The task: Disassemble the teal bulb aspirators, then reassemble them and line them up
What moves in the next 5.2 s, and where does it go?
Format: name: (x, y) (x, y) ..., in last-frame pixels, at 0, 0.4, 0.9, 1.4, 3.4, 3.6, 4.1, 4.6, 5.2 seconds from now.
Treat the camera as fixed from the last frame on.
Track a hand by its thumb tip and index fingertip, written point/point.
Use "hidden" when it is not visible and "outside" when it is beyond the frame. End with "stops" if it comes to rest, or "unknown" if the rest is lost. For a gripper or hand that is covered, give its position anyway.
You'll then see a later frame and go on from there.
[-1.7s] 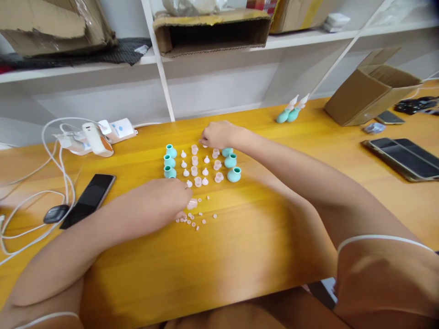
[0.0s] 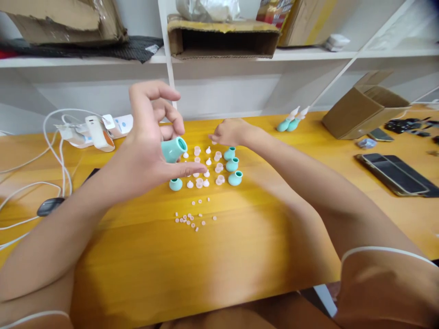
teal bulb: (173, 149) (177, 154) (199, 163) (226, 122) (239, 139) stops
teal bulb: (283, 126) (283, 126) (283, 126) (283, 126) hidden (234, 126) (209, 151) (211, 165) hidden
clear plastic chamber: (291, 117) (291, 117) (291, 117) (291, 117) hidden (270, 102) (213, 148) (212, 166) hidden
white nozzle tip: (296, 111) (296, 111) (296, 111) (296, 111) hidden hidden hidden (218, 162) (220, 163)
left hand: (206, 177)/(180, 111) (206, 179)/(187, 117) (221, 192)/(205, 121) (197, 133)/(174, 111) (188, 150)/(192, 135) (202, 151)/(195, 124) (196, 159)/(202, 155) (213, 174)/(206, 169) (206, 206)/(191, 213)
right hand: (211, 137)/(223, 143) (208, 138)/(225, 143) (181, 150)/(202, 161) (210, 119)/(222, 130) unknown

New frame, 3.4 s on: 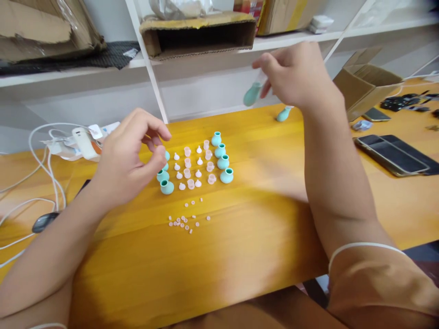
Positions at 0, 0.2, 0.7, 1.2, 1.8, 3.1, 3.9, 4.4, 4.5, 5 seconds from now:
teal bulb: hidden (196, 130) (172, 158) (183, 170) hidden hidden (150, 177) (183, 221) (189, 220) (181, 196)
clear plastic chamber: hidden (211, 108) (186, 153) (192, 169) hidden hidden (162, 187) (191, 224) (195, 223) (189, 200)
white nozzle tip: hidden hidden hidden (203, 163) (207, 164) (193, 171) (191, 174) (204, 168) (202, 158) (199, 140)
left hand: (169, 154)/(169, 139) (183, 154)/(173, 128) (177, 163)/(183, 158) (194, 177)/(189, 172) (195, 208)/(182, 217) unknown

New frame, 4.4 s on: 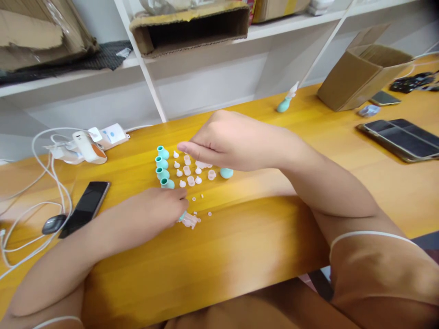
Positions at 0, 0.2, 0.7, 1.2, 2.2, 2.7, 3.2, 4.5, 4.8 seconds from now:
teal bulb: (182, 218) (189, 217) (179, 193) (153, 171) (138, 150) (139, 140) hidden (207, 129) (209, 126)
clear plastic chamber: (191, 220) (196, 220) (188, 197) (169, 170) (194, 106) (203, 129) (199, 133) stops
white nozzle tip: (201, 164) (199, 154) (197, 137) (195, 128) hidden (191, 138) stops
left hand: (175, 208)/(184, 215) (178, 210)/(184, 220) (184, 199)/(179, 199) (164, 177)/(151, 181) (165, 154)/(158, 130) (165, 145)/(156, 128) unknown
right hand: (180, 149)/(214, 161) (189, 151)/(223, 159) (199, 126)/(222, 137) (189, 124)/(197, 122) (153, 82)/(175, 133) (199, 129)/(207, 126) (165, 95)/(190, 117) (201, 123)/(218, 120) (246, 78)/(258, 92)

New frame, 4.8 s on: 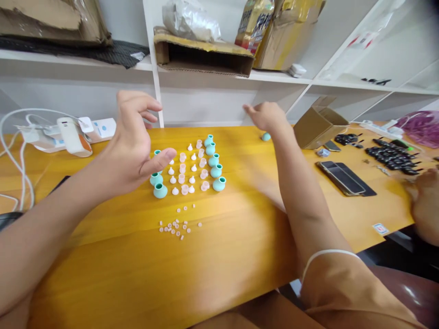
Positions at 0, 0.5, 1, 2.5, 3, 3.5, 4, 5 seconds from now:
teal bulb: (266, 137) (266, 136) (248, 112) hidden (133, 160) (166, 166) (170, 206) (138, 168)
clear plastic chamber: (272, 123) (265, 112) (259, 101) (183, 213) (149, 163) (183, 166) (182, 212) (156, 169)
white nozzle tip: hidden hidden hidden (204, 164) (207, 156) (201, 163) (196, 170) (181, 137)
left hand: (179, 164)/(164, 108) (183, 158)/(180, 125) (180, 155)/(179, 130) (179, 213)/(170, 220) (163, 168)/(149, 169) (196, 175)/(179, 175) (171, 212)/(164, 215) (160, 171)/(136, 172)
right hand: (243, 107)/(250, 120) (275, 119)/(275, 119) (262, 83)/(252, 94) (195, 147)/(209, 166) (196, 131)/(210, 158) (188, 145)/(199, 177) (184, 152)/(205, 172) (174, 134)/(184, 138)

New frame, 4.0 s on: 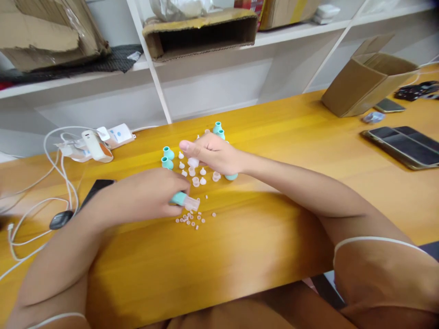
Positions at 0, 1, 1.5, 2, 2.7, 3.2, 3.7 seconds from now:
teal bulb: (179, 198) (139, 167) (129, 161) (151, 144) (148, 125) (163, 142) (162, 146)
clear plastic chamber: (192, 204) (155, 166) (147, 158) hidden hidden hidden (177, 142)
white nozzle tip: (193, 162) (187, 130) hidden hidden (188, 139) stops
left hand: (181, 204)/(174, 207) (161, 167)/(141, 171) (158, 163)/(135, 173) (169, 145)/(155, 148) (154, 125)/(154, 126) (164, 146)/(164, 137) (154, 142)/(161, 139)
right hand: (178, 145)/(208, 162) (180, 128)/(191, 130) (177, 134)/(193, 137) (135, 126)/(176, 138) (164, 125)/(180, 128) (171, 144)/(181, 139) (217, 97)/(225, 109)

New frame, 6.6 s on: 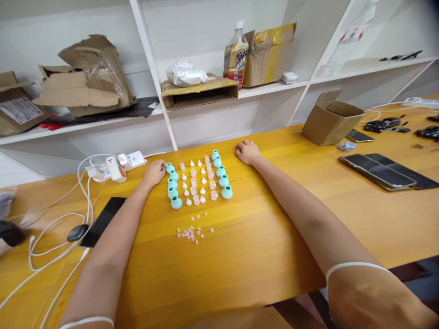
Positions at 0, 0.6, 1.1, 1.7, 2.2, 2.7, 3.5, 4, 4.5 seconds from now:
clear plastic chamber: (182, 165) (182, 165) (182, 165) (181, 168) (171, 149) (195, 161) (173, 168) (158, 194) (162, 198)
white nozzle tip: (192, 164) (192, 164) (192, 164) (191, 164) (192, 150) (196, 151) (199, 160) (200, 163) (208, 153)

